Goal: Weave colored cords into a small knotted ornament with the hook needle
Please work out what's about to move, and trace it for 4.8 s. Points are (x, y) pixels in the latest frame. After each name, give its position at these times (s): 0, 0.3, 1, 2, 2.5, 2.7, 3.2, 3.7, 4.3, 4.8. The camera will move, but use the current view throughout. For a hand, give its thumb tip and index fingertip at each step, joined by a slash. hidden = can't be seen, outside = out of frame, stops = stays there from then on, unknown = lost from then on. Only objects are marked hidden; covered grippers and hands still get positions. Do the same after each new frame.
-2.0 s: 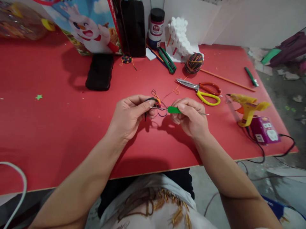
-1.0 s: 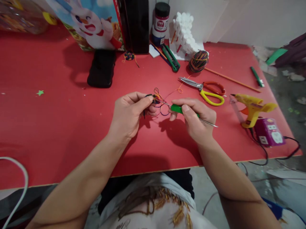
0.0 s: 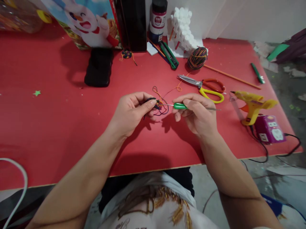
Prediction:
green-handled crochet hook: (185, 107) (186, 107) (190, 109) (187, 128) (198, 103) (196, 102) (172, 121) (169, 121) stops
small multicolored knotted cord ornament: (158, 105) (158, 106) (158, 101) (155, 100) (158, 102) (156, 101) (152, 95) (151, 95) (151, 96) (151, 98)
left hand: (159, 101)/(157, 104) (160, 103)/(159, 105) (158, 99)/(155, 99) (156, 97)/(155, 99) (158, 98)/(157, 101) (156, 98)/(155, 100) (150, 93)/(150, 97) (150, 92)/(149, 96) (149, 91)/(149, 97) (149, 94)/(148, 100)
right hand: (182, 100)/(176, 102) (182, 101)/(176, 103) (190, 102)/(180, 103) (178, 114)/(167, 106) (179, 95)/(177, 100) (186, 94)/(182, 89) (171, 120)/(158, 113) (170, 120)/(156, 114) (167, 120)/(157, 114) (166, 122)/(155, 118)

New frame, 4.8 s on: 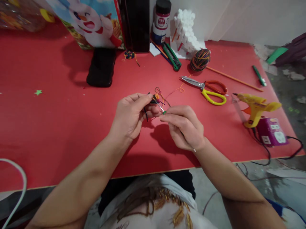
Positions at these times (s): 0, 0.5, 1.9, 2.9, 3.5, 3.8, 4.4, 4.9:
green-handled crochet hook: (172, 123) (173, 118) (170, 121) (176, 121) (157, 131) (157, 131) (160, 132) (160, 122)
small multicolored knotted cord ornament: (155, 99) (162, 100) (163, 105) (163, 102) (166, 112) (167, 113) (168, 115) (158, 105)
left hand: (152, 95)/(152, 101) (159, 99)/(160, 95) (165, 105)/(161, 103) (168, 102)/(165, 98) (171, 112)/(167, 111) (170, 112)/(167, 111) (170, 116)/(169, 114) (163, 103)/(159, 103)
right hand: (170, 124)/(160, 119) (170, 118)/(161, 113) (158, 123)/(166, 98) (167, 121)/(167, 106) (158, 130)/(160, 105) (161, 125)/(165, 109) (170, 117)/(167, 112) (156, 129)/(159, 108)

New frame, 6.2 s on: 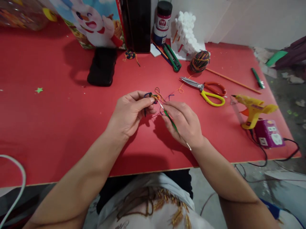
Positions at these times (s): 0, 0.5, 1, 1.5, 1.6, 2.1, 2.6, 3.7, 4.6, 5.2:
green-handled crochet hook: (172, 123) (184, 118) (186, 122) (196, 114) (195, 111) (196, 112) (185, 121) (180, 119) (188, 112) (186, 113)
small multicolored knotted cord ornament: (154, 98) (155, 99) (156, 99) (160, 100) (164, 104) (168, 110) (162, 105) (164, 108) (168, 110) (169, 115)
left hand: (156, 100)/(152, 98) (157, 100)/(152, 96) (157, 101)/(153, 97) (161, 103)/(156, 96) (164, 106)/(160, 100) (169, 111)/(164, 108) (164, 105)/(157, 104) (164, 105)/(161, 108) (171, 106)/(162, 110) (173, 112)/(167, 114)
right hand: (164, 117)/(161, 108) (173, 113)/(165, 111) (176, 121)/(165, 117) (191, 97)/(184, 97) (177, 102)/(175, 104) (177, 108)/(175, 92) (170, 116)/(166, 117) (169, 111)/(164, 107) (173, 111)/(175, 114) (171, 114)/(173, 117)

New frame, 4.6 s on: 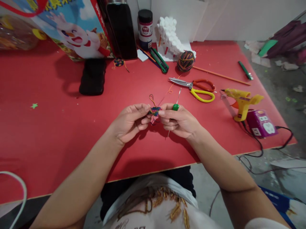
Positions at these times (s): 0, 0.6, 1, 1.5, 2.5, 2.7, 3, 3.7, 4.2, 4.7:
small multicolored knotted cord ornament: (155, 111) (157, 116) (156, 102) (154, 110) (155, 113) (158, 104) (156, 105) (155, 111) (153, 107) (149, 110)
left hand: (156, 107)/(150, 113) (159, 114)/(155, 116) (150, 100)/(151, 108) (156, 110)/(151, 110) (157, 119)/(152, 107) (157, 113)/(150, 106) (157, 110)/(151, 106) (156, 110)/(154, 111) (154, 108)/(150, 110) (149, 111)/(148, 110)
right hand: (159, 112)/(163, 115) (157, 115)/(161, 118) (160, 103)/(162, 105) (157, 109)/(159, 112) (154, 115)/(159, 112) (161, 105)/(164, 105) (158, 107)/(161, 107) (161, 105)/(163, 110) (153, 115)/(155, 112) (159, 108)/(159, 110)

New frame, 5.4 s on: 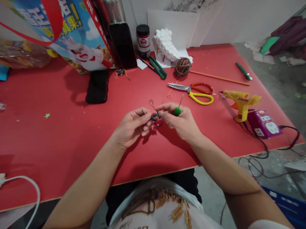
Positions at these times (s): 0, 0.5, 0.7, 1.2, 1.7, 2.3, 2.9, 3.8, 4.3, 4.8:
small multicolored knotted cord ornament: (154, 117) (155, 114) (156, 114) (155, 116) (156, 116) (158, 109) (154, 114) (156, 114) (155, 116) (158, 117)
left hand: (154, 115)/(150, 118) (156, 113)/(151, 114) (155, 115)/(152, 113) (156, 117)/(151, 115) (154, 119)/(154, 119) (160, 120)/(160, 108) (153, 114)/(152, 112) (161, 119)/(152, 114) (155, 116)/(151, 115) (153, 118)/(154, 113)
right hand: (158, 111)/(157, 109) (158, 111)/(161, 114) (159, 112)/(165, 117) (157, 114)/(161, 117) (154, 113)/(157, 117) (161, 106)/(163, 111) (154, 113)/(158, 115) (157, 112)/(162, 115) (158, 112)/(162, 116) (160, 116)/(166, 115)

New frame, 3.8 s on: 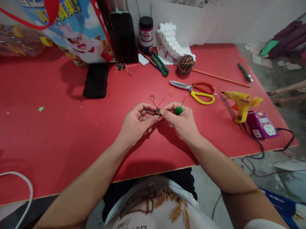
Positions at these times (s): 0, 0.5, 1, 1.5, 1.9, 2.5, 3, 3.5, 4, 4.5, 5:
green-handled crochet hook: (178, 112) (176, 112) (177, 112) (173, 117) (178, 114) (175, 115) (191, 108) (187, 102) (177, 111) (172, 118) (172, 116)
small multicolored knotted cord ornament: (157, 112) (156, 113) (160, 114) (161, 121) (157, 116) (157, 118) (153, 111) (151, 109) (155, 110) (157, 114) (155, 115)
left hand: (163, 117)/(153, 112) (157, 113)/(152, 112) (155, 116)/(155, 110) (161, 125)/(164, 116) (163, 123)/(155, 118) (155, 112)/(153, 116) (153, 113)/(148, 111) (151, 111)/(146, 110) (155, 112)/(149, 110) (156, 116)/(152, 114) (156, 114)/(154, 115)
right hand: (159, 110)/(164, 113) (160, 110)/(164, 114) (162, 113)/(168, 113) (162, 122)/(163, 121) (159, 114)/(159, 114) (159, 118)/(162, 117) (204, 79)/(179, 96) (210, 77)/(179, 94) (172, 95)/(165, 106) (158, 116)/(160, 115) (160, 113)/(160, 115)

